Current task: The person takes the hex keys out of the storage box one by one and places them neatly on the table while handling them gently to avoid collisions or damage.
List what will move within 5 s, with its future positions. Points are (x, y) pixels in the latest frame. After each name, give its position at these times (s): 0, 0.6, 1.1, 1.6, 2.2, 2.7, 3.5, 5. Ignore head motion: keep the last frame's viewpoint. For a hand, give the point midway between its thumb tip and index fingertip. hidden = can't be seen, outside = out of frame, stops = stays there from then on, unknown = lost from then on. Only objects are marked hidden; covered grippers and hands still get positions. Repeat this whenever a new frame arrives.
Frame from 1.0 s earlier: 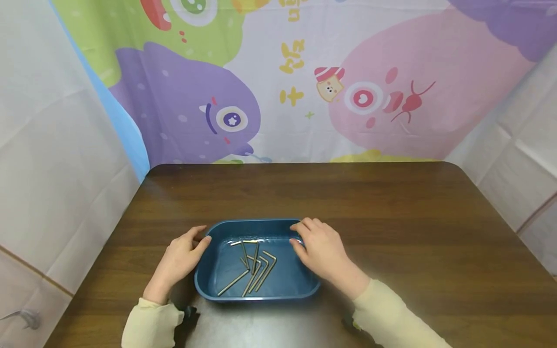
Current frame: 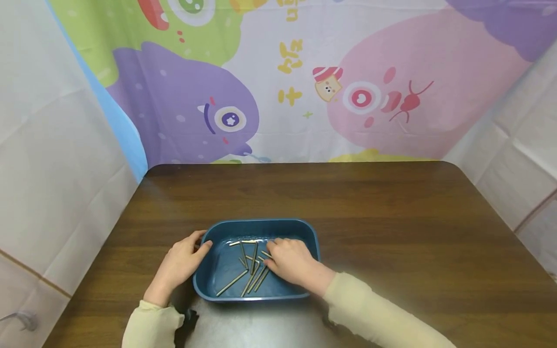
L-shaped metal hex key: (265, 273) (267, 273) (277, 279) (284, 279) (273, 260) (273, 260) (272, 258) (279, 246)
right hand: (267, 253) (267, 253) (269, 252) (270, 248) (275, 247) (276, 249) (275, 248) (280, 241)

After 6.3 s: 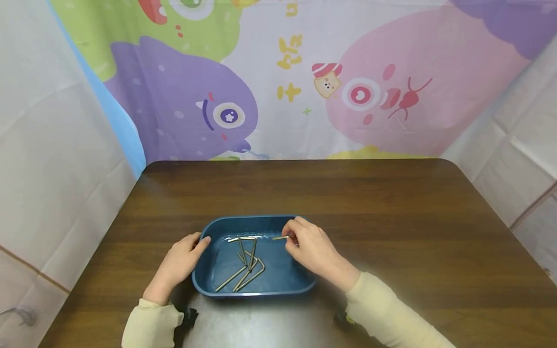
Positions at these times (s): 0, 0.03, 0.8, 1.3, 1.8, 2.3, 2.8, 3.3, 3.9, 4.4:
L-shaped metal hex key: (282, 238) (282, 238) (304, 235) (310, 228) (321, 223) (324, 225) (327, 233) (333, 241) (331, 241) (333, 248)
right hand: (284, 235) (284, 235) (297, 225) (306, 216) (318, 212) (320, 214) (322, 219) (327, 226) (326, 228) (325, 234)

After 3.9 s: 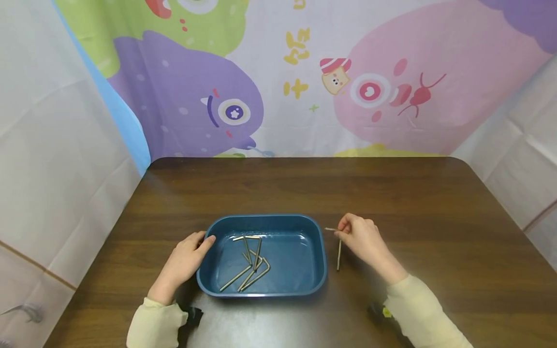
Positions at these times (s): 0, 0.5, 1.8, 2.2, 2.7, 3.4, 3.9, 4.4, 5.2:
L-shaped metal hex key: (339, 244) (342, 250) (342, 255) (342, 255) (341, 256) (340, 261) stops
right hand: (332, 228) (331, 234) (332, 238) (331, 237) (331, 237) (326, 229) (315, 225) (298, 238) (272, 259)

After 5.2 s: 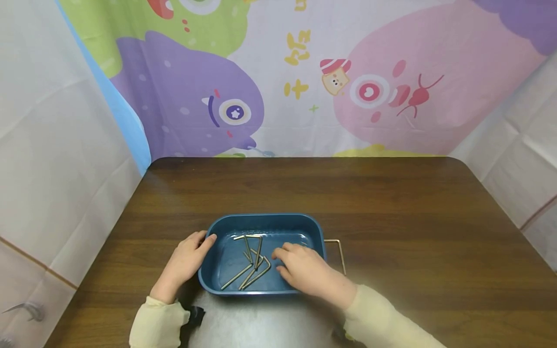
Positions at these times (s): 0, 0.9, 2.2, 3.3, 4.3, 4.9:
L-shaped metal hex key: (262, 273) (264, 273) (282, 276) (279, 274) (277, 270) (285, 265)

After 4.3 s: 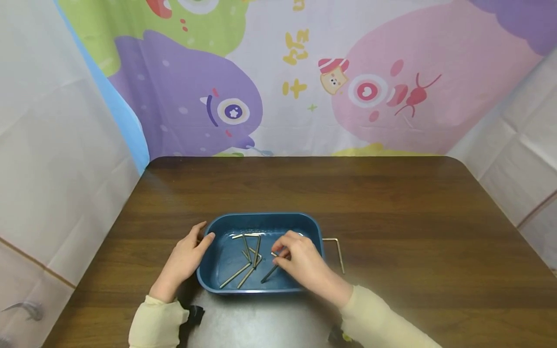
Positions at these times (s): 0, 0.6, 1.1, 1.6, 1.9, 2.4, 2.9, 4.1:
L-shaped metal hex key: (275, 269) (284, 264) (290, 255) (301, 246) (306, 241) (318, 228) (330, 232) (355, 250)
right hand: (270, 254) (276, 248) (283, 243) (292, 234) (298, 227) (310, 221) (321, 218) (340, 233)

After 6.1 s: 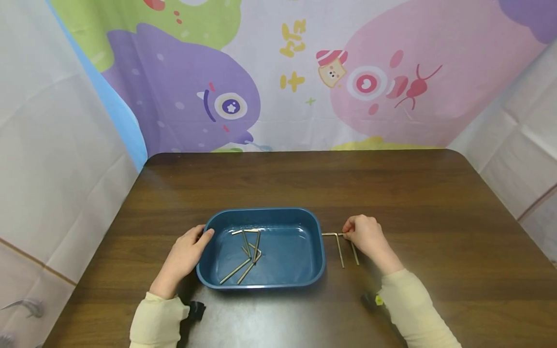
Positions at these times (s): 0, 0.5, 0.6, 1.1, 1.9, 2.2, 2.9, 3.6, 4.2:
right hand: (339, 231) (339, 231) (339, 231) (337, 226) (305, 224) (281, 232) (255, 245) (255, 250) (260, 246)

